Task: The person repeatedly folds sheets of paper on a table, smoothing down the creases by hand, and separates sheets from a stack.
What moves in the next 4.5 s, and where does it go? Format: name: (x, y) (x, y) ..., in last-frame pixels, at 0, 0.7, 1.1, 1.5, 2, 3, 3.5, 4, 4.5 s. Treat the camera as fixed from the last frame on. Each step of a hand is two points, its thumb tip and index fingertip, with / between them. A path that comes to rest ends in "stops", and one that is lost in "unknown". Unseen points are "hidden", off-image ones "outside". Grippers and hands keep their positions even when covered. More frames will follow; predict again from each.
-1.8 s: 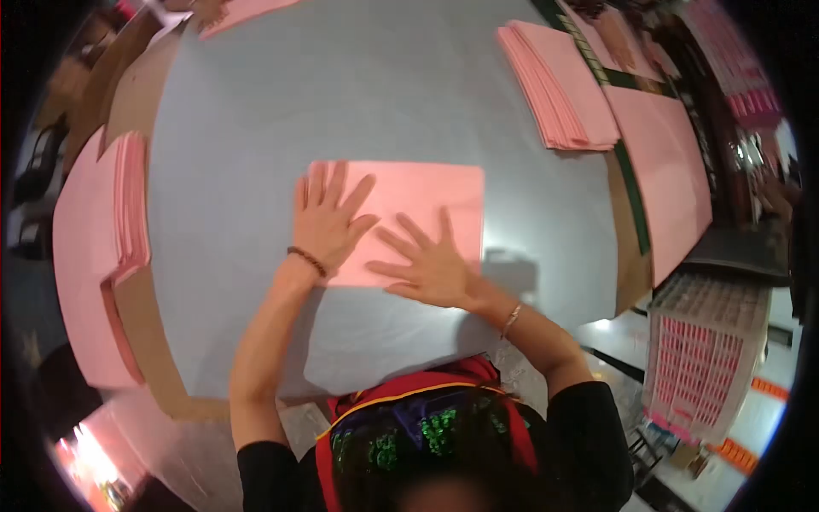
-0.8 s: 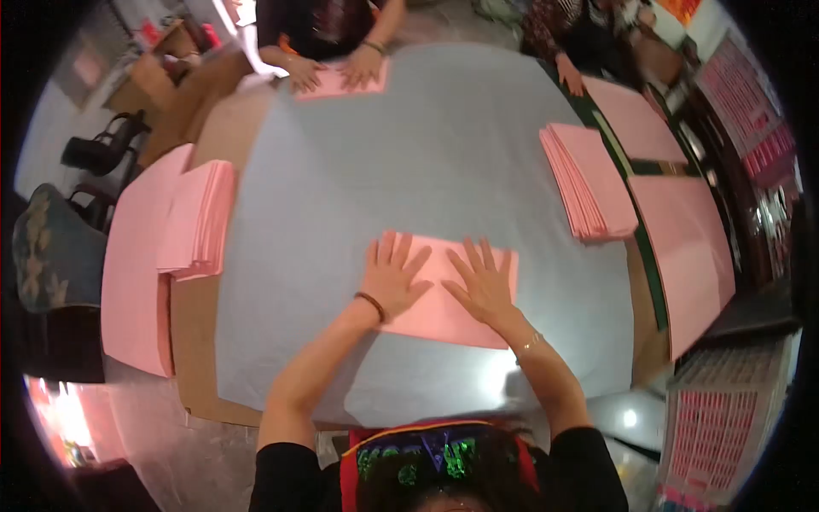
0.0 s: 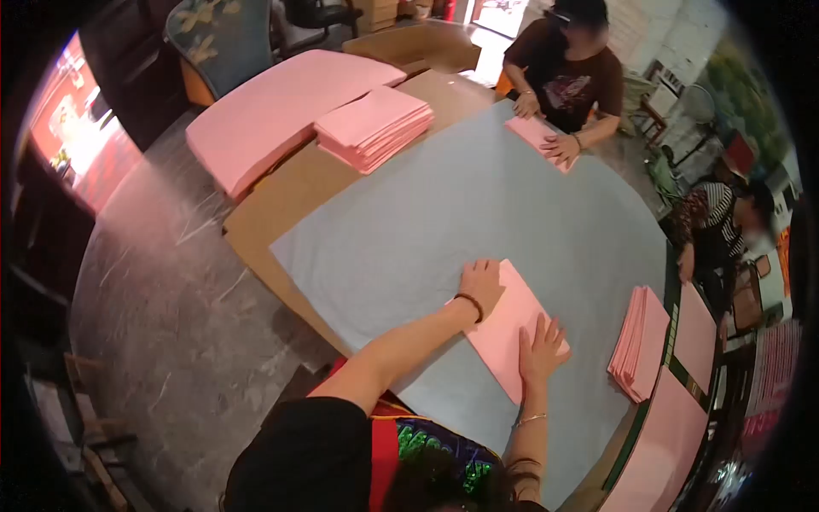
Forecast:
small folded pink paper sheet: (512, 326) (512, 324) (408, 81) (375, 115) stops
left hand: (502, 290)/(495, 273) (485, 287)/(492, 277) (356, 100)/(351, 89) (344, 129)/(328, 120) (357, 177)/(356, 159) (338, 306)/(339, 281) (340, 309)/(341, 285) (285, 351)/(289, 356) (309, 386)/(315, 373)
right hand: (520, 334)/(541, 319) (565, 338)/(579, 326) (556, 342)/(564, 334) (551, 341)/(555, 334) (552, 342)/(558, 334) (344, 431)/(335, 402) (446, 476)/(464, 462) (426, 479)/(422, 479) (458, 455)/(453, 457)

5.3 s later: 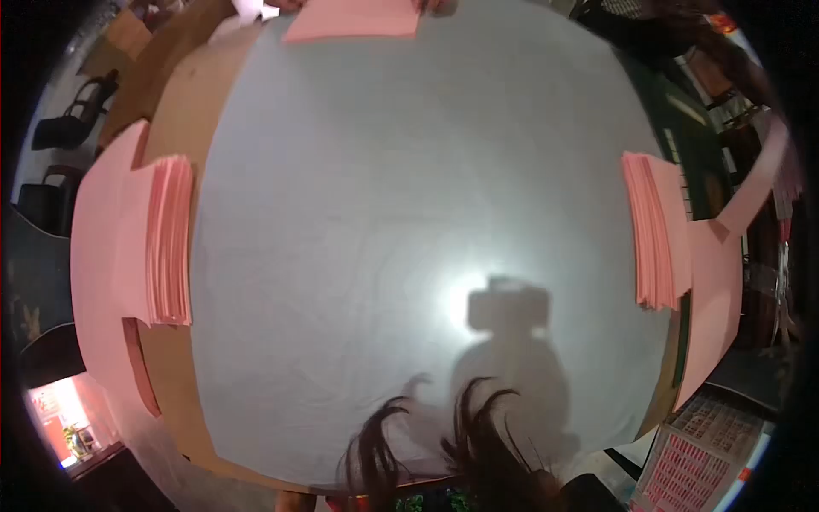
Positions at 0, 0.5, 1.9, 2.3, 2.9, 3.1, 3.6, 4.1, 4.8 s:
left hand: (349, 459)/(343, 450) (315, 438)/(317, 431) (142, 404)/(132, 391) (147, 391)/(133, 376) (141, 407)/(131, 398) (134, 408)/(130, 404) (131, 409)/(130, 408) stops
right hand: (511, 417)/(507, 419) (493, 423)/(487, 424) (553, 428)/(539, 429) (637, 455)/(645, 450) (221, 388)/(214, 369) (143, 399)/(140, 390) (126, 400)/(119, 395) (139, 411)/(126, 401) (135, 397)/(119, 384)

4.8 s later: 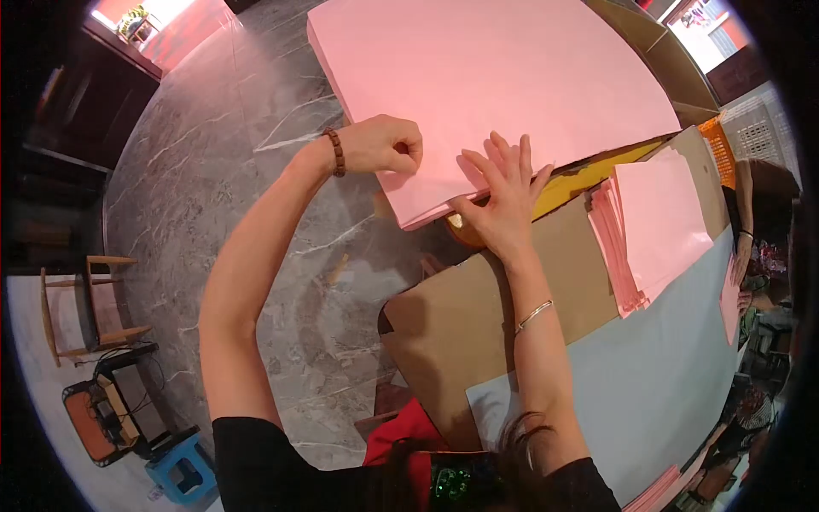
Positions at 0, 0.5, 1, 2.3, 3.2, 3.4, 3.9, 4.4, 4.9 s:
large pink paper sheet: (486, 83) (489, 77) (491, 77) (486, 83) (495, 80) (495, 79) (488, 87) (516, 71) (501, 129)
left hand: (411, 170)/(409, 167) (403, 202)/(427, 164) (391, 159)/(392, 154) (395, 163)/(388, 161) (390, 162)/(390, 151) (384, 155)/(389, 142) (395, 190)/(405, 160) (436, 123)/(454, 107) (527, 406)/(549, 400)
right hand: (455, 199)/(465, 159) (459, 184)/(461, 171) (467, 176)/(475, 166) (468, 177)/(475, 175) (574, 166)/(576, 157) (576, 168)/(577, 158) (565, 171)/(562, 162) (571, 175)/(560, 161) (652, 177)/(670, 171)

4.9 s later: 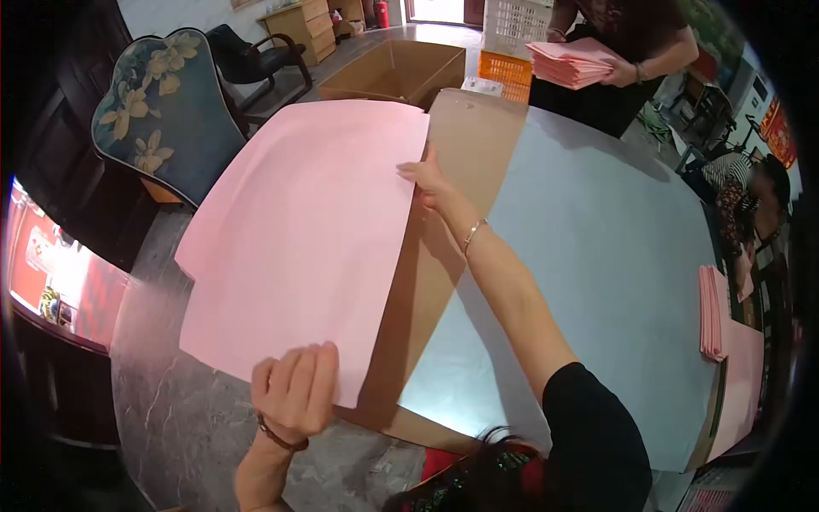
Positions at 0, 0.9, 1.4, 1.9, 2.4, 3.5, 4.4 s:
large pink paper sheet: (314, 237) (601, 323) (672, 363) (670, 371) (640, 370) (678, 395) (654, 358)
left hand: (315, 358)/(322, 346) (610, 465)/(630, 450) (648, 466)/(667, 450) (661, 465)/(684, 450) (515, 439)/(536, 426) (542, 382)/(544, 378) (560, 324)/(561, 314)
right hand: (399, 165)/(419, 141) (653, 322)/(656, 301) (682, 368)/(689, 352) (661, 457)/(666, 450) (671, 462)/(673, 459) (711, 427)/(709, 421) (728, 367)/(723, 364)

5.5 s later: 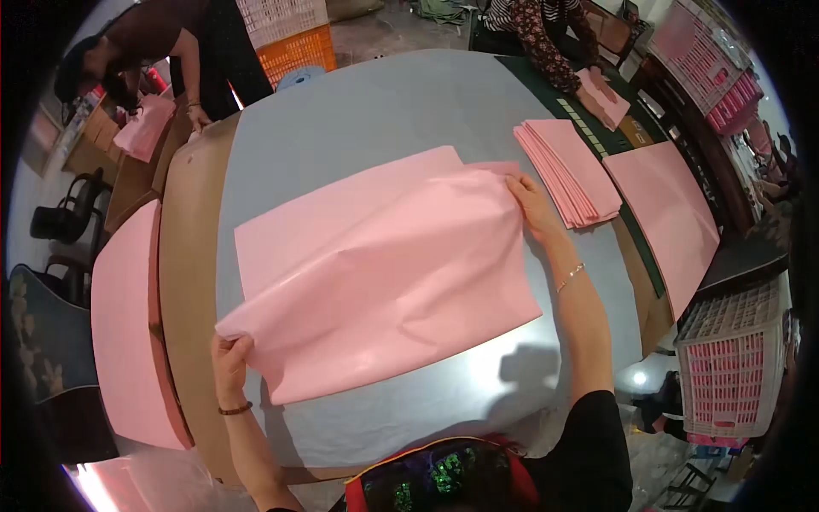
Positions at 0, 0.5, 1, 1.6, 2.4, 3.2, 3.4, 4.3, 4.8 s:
large pink paper sheet: (390, 288) (369, 275) (371, 268) (371, 268) (374, 269) (377, 270) (378, 270) (372, 266) (372, 264)
left hand: (247, 338)/(239, 314) (255, 308)/(227, 281) (252, 293)/(222, 266) (234, 247)/(214, 235) stops
right hand: (507, 177)/(500, 179) (449, 163)/(454, 172) (452, 160)/(456, 168) (452, 155)/(456, 161) (455, 156)/(461, 155) (459, 159)/(461, 159) (460, 160)/(461, 159) stops

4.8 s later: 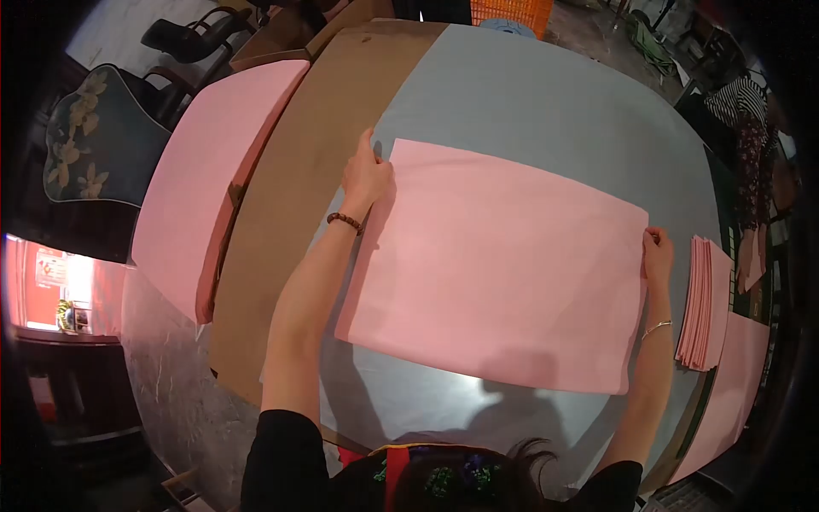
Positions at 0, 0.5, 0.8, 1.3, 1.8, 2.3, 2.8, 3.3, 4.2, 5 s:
left hand: (384, 166)/(367, 131) (386, 163)/(379, 137) (450, 186)/(452, 162) (472, 200)/(467, 168) (470, 200)/(468, 170) unknown
right hand: (647, 232)/(646, 230) (647, 233)/(647, 231) (646, 233)/(646, 230) (645, 232)/(646, 228) (644, 231)/(643, 229) (644, 230)/(646, 229) (465, 320)/(466, 277) (454, 382)/(450, 346) (451, 386)/(449, 346) (609, 395)/(635, 380)

